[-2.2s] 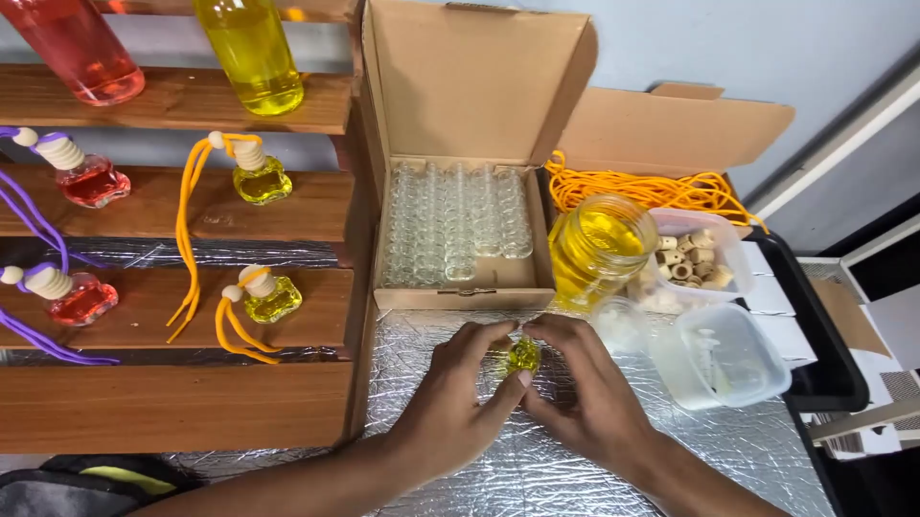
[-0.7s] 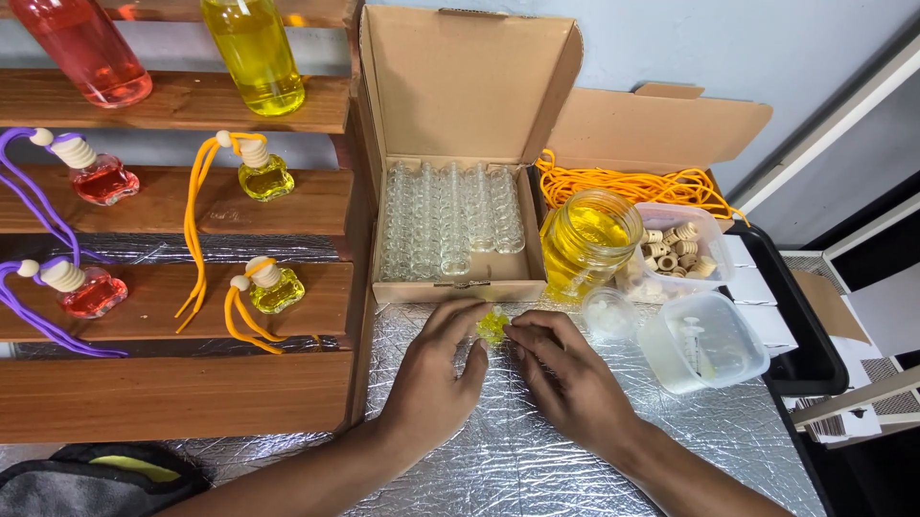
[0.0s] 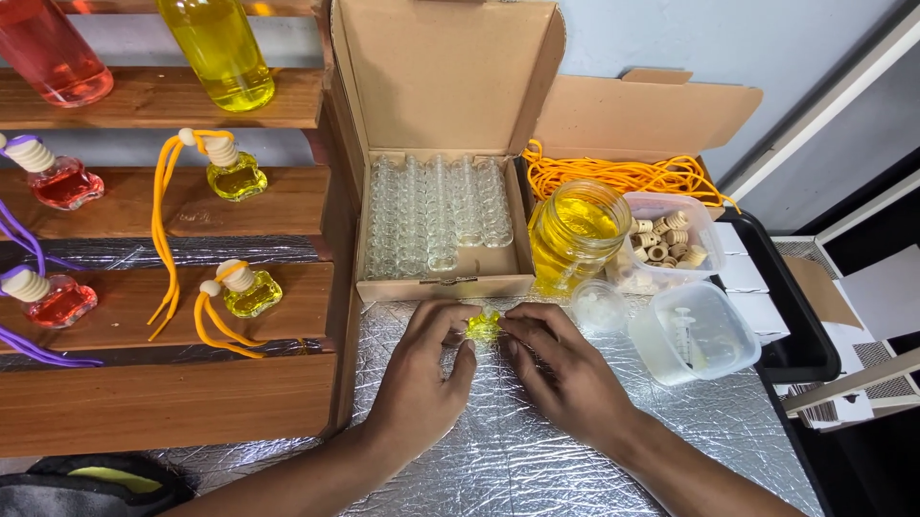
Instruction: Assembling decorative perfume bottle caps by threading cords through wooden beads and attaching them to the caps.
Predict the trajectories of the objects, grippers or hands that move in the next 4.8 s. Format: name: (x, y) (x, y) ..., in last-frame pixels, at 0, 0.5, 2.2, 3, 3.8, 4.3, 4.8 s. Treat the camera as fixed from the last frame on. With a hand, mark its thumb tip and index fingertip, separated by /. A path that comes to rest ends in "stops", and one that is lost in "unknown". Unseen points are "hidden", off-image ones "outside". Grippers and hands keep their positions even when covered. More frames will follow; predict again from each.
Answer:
ribbed wooden bottle cap: hidden hidden (588, 266) (518, 372) stops
left hand: (471, 350)/(478, 312) (486, 378)/(508, 365) (511, 377)/(532, 387) (511, 375)/(502, 358) (515, 381)/(502, 353) (510, 373)/(505, 354) (515, 383)/(506, 354)
right hand: (512, 355)/(500, 321) (591, 321)/(577, 304) (586, 286)/(564, 269) (515, 393)/(518, 349) stops

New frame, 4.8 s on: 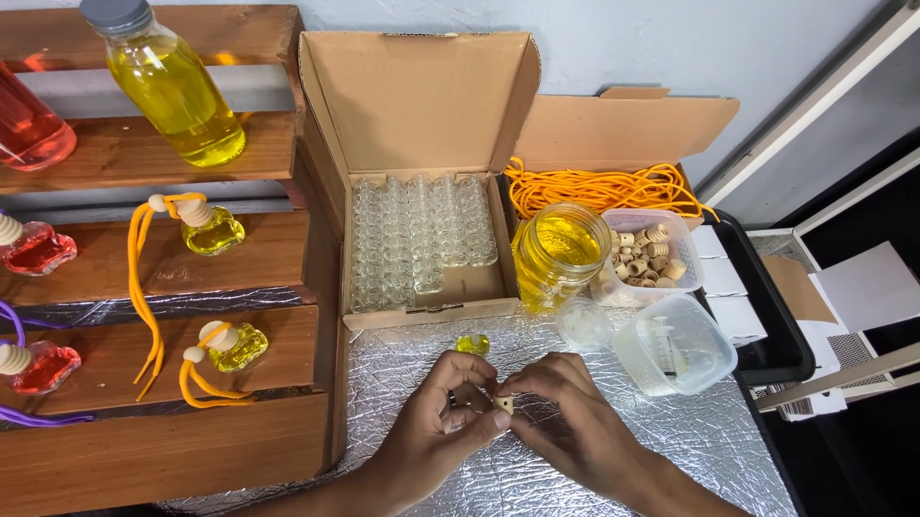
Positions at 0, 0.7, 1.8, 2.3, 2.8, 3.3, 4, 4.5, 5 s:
ribbed wooden bottle cap: (503, 405) (507, 404) (507, 413) (505, 409) (508, 410) (510, 413) (511, 423) (500, 404) (489, 386)
orange cord length: hidden hidden hidden hidden hidden (665, 199) (592, 358) (602, 390) (586, 389)
left hand: (504, 418)/(495, 385) (497, 408)/(491, 386) (505, 413)/(497, 410) (506, 407)/(494, 405) (508, 410)/(496, 410) (510, 416)/(503, 413) (503, 419)/(512, 417) (520, 454)/(525, 444) (482, 391)/(500, 371)
right hand: (504, 430)/(506, 389) (506, 425)/(507, 387) (676, 268)/(674, 263) (607, 191)/(581, 176) (578, 188)/(579, 187) (627, 210)/(641, 213) (518, 439)/(527, 436) (515, 433)/(514, 422) (537, 421)/(543, 445)

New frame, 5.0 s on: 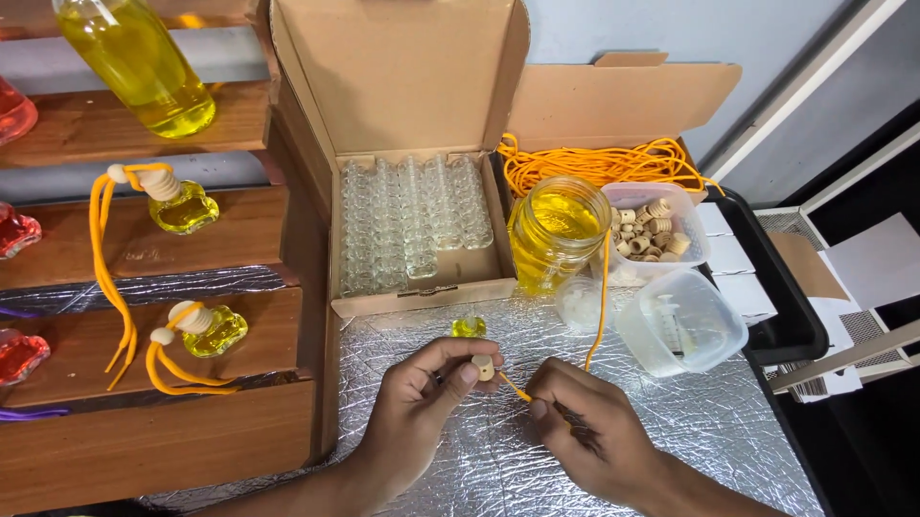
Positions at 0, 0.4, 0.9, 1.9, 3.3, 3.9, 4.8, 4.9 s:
ribbed wooden bottle cap: (483, 368) (488, 373) (498, 381) (503, 390) (504, 398) (504, 382) (517, 374) (520, 372)
orange cord length: (586, 366) (582, 367) (582, 363) (587, 355) (584, 357) (567, 429) (561, 388) (563, 387)
left hand: (476, 372)/(495, 352) (488, 378)/(498, 359) (504, 401)/(502, 375) (514, 415)/(507, 381) (513, 420)/(504, 395) (490, 392)/(487, 384) (470, 376)/(475, 388) (468, 371)/(475, 385)
right hand: (535, 402)/(542, 428) (531, 403)/(543, 427) (522, 395)/(511, 387) (517, 383)/(508, 383) (516, 388)/(505, 391) (520, 380)/(515, 380) (523, 392)/(514, 359) (527, 388)/(518, 356)

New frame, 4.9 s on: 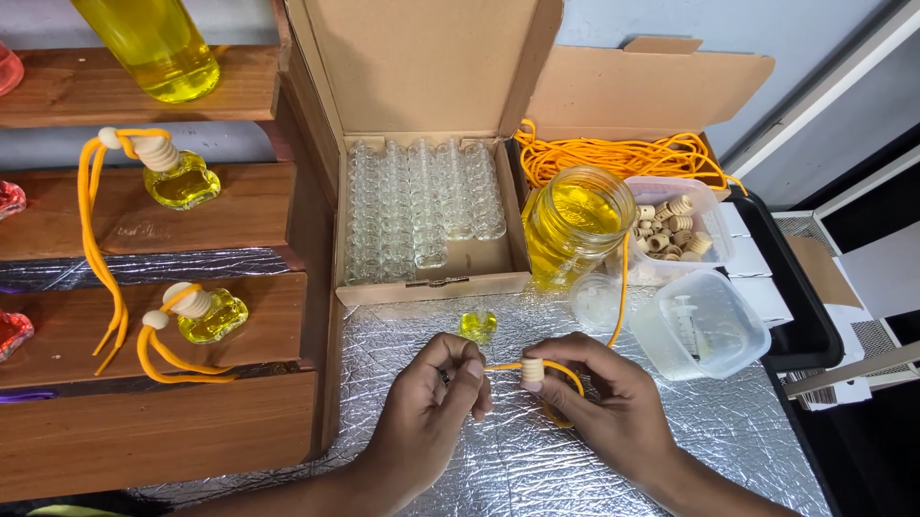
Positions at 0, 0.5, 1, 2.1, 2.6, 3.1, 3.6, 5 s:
ribbed wooden bottle cap: (532, 371) (528, 371) (529, 374) (544, 365) (540, 364) (555, 338) (534, 368) (540, 365)
orange cord length: (578, 388) (575, 389) (575, 392) (580, 382) (546, 412) (556, 402) (569, 399) (569, 377)
left hand: (477, 367)/(485, 382) (501, 390)/(505, 380) (498, 385)/(515, 373) (504, 427)/(519, 365) (522, 483)/(533, 450) (538, 516)/outside (490, 394)/(496, 370) (496, 425)/(524, 357)
right hand: (539, 388)/(530, 354) (533, 387)/(523, 355) (533, 392)/(525, 356) (542, 388)/(540, 349) (538, 385)/(538, 347) (548, 360)/(553, 334) (534, 389)/(532, 354) (543, 383)/(538, 345)

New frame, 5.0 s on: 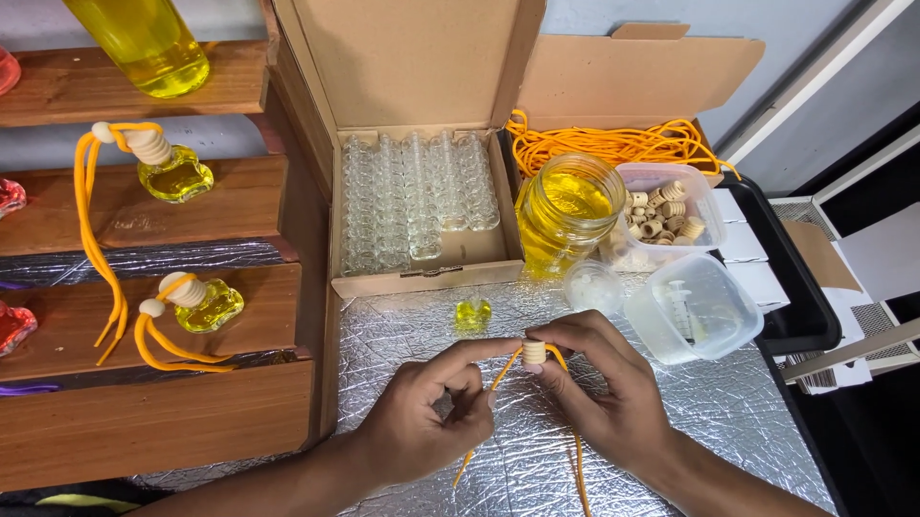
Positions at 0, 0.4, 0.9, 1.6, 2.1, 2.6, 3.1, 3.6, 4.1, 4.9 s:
ribbed wooden bottle cap: (533, 352) (537, 351) (543, 347) (517, 373) (515, 368) (521, 359) (515, 370) (509, 393) (514, 367) (536, 336)
orange cord length: (562, 363) (567, 362) (567, 351) (543, 372) (539, 371) (545, 367) (540, 371) (499, 404) (502, 401) (519, 342)
left hand: (492, 412)/(516, 345) (486, 428)/(520, 342) (487, 444)/(525, 340) (501, 376)/(503, 371) (497, 374)/(498, 364) (490, 367)/(506, 351) (499, 376)/(499, 373) (496, 388)/(530, 344) (501, 384)/(525, 338) (538, 475)/(534, 474)
right hand: (536, 370)/(530, 333) (538, 366)/(535, 329) (540, 363)/(542, 326) (522, 387)/(512, 351) (517, 390)/(512, 351) (517, 386)/(516, 348) (515, 399)/(510, 357) (514, 414)/(509, 386) (521, 385)/(515, 360) (540, 352)/(537, 326)

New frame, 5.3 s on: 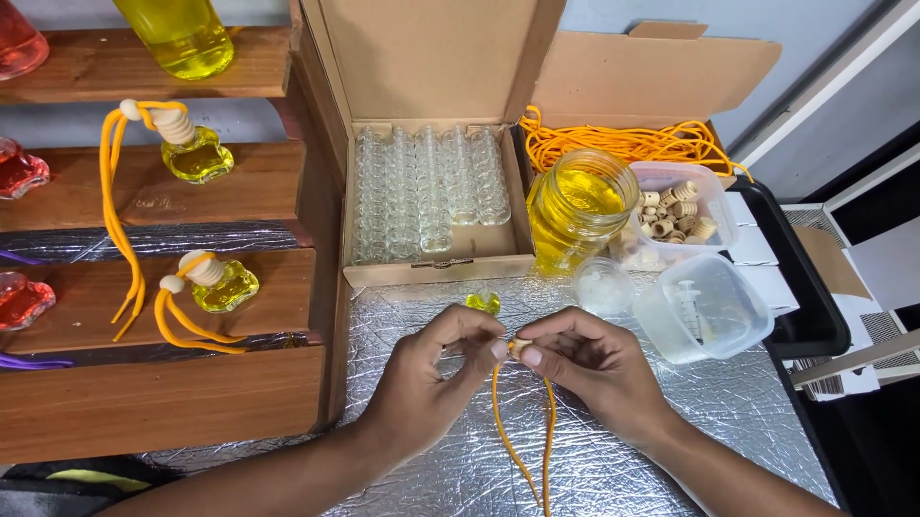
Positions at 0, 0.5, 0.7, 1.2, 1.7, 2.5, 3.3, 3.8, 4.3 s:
ribbed wooden bottle cap: (519, 349) (525, 340) (526, 337) (529, 333) (532, 331) (522, 373) (522, 363) (538, 336) (543, 330)
orange cord length: (500, 366) (510, 339) (510, 340) (512, 338) (514, 337) (534, 375) (506, 396) (527, 364) (539, 372)
left hand: (500, 354)/(503, 340) (500, 355)/(515, 328) (498, 358)/(516, 326) (495, 362)/(519, 320) (494, 373)/(522, 318) (510, 359)/(507, 365) (512, 377)/(503, 374) (517, 383)/(534, 388) (532, 414)/(546, 445)
right hand: (527, 361)/(519, 337) (530, 350)/(524, 328) (530, 347)/(525, 327) (534, 346)/(529, 323) (536, 343)/(530, 322) (524, 388)/(521, 359) (531, 378)/(522, 354) (546, 349)/(544, 324) (554, 342)/(551, 316)

